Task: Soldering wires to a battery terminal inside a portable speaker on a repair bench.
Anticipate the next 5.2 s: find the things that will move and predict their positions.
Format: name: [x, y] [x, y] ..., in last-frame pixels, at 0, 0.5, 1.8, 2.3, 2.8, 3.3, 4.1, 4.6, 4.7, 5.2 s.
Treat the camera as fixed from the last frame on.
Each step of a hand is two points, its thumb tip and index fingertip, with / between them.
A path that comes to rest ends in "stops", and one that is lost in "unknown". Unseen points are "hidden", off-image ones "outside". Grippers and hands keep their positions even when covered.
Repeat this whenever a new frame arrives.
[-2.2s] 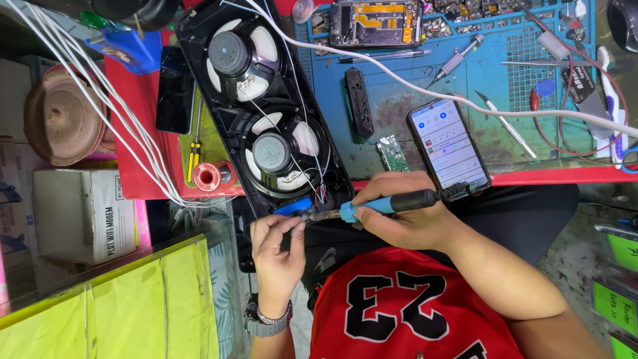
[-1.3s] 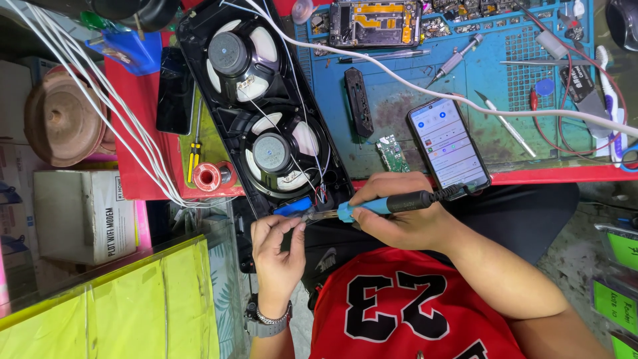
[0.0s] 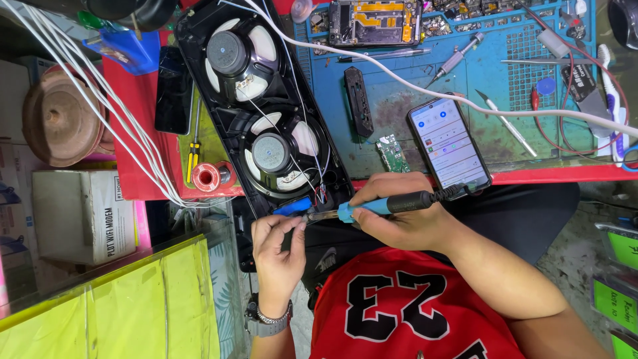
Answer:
left hand: [301, 225]/[300, 218] [301, 225]/[300, 218] [300, 225]/[300, 219] [301, 225]/[300, 219] [301, 225]/[301, 219] [302, 225]/[301, 219] [302, 226]/[301, 219] [302, 225]/[301, 219] [302, 225]/[300, 218] [290, 232]/[297, 218]

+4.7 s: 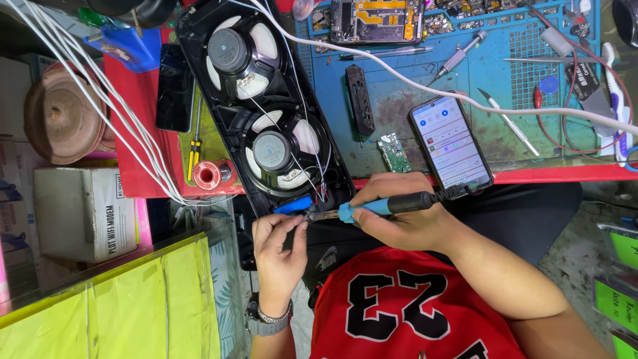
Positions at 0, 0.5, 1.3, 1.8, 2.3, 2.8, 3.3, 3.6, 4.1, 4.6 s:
blue and black soldering iron: [377, 206] [375, 206] [374, 199] [378, 195] [377, 194] [377, 194] stops
left hand: [302, 224]/[301, 217] [290, 230]/[298, 217] [301, 236]/[262, 202] [299, 231]/[268, 200] [296, 228]/[271, 200] stops
right hand: [354, 213]/[350, 210] [352, 212]/[348, 209] [355, 196]/[347, 200] [366, 197]/[358, 194] [365, 197]/[358, 195] [365, 196]/[357, 194] [366, 196]/[358, 193] [367, 195]/[360, 194] [364, 193]/[359, 195] [362, 192]/[359, 196]

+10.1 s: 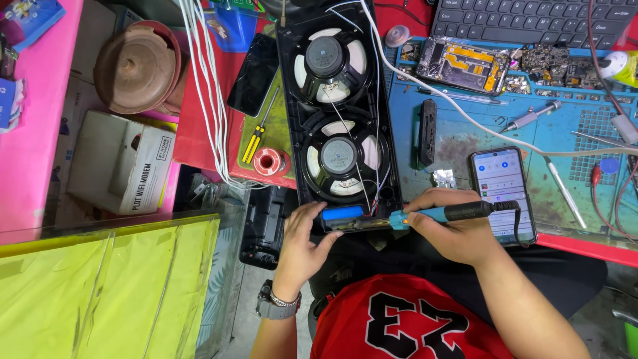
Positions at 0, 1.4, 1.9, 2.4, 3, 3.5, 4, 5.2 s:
blue and black soldering iron: [428, 216] [427, 214] [427, 214] [427, 213] [420, 209] [419, 208] [415, 210] [411, 210]
right hand: [410, 208]/[401, 213] [410, 207]/[401, 211] [411, 207]/[402, 211] [410, 206]/[401, 211] [404, 203]/[394, 210] [403, 202]/[394, 208] [399, 205]/[390, 212] [396, 207]/[386, 212]

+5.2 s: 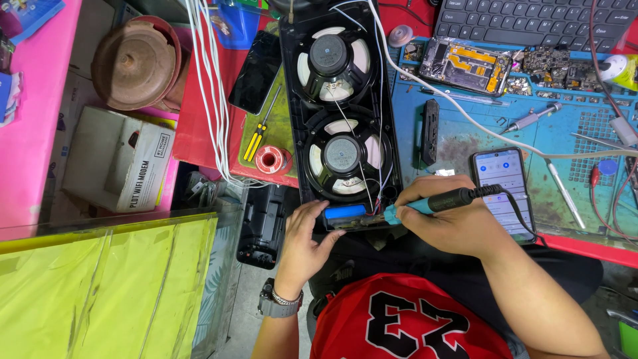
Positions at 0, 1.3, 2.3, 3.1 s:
blue and black soldering iron: [417, 207] [408, 204] [423, 205] outside
left hand: [343, 233]/[327, 203] [342, 233]/[327, 203] [344, 233]/[328, 204] [319, 224]/[301, 195]
right hand: [402, 204]/[392, 210] [395, 202]/[383, 207] [407, 204]/[400, 208] outside

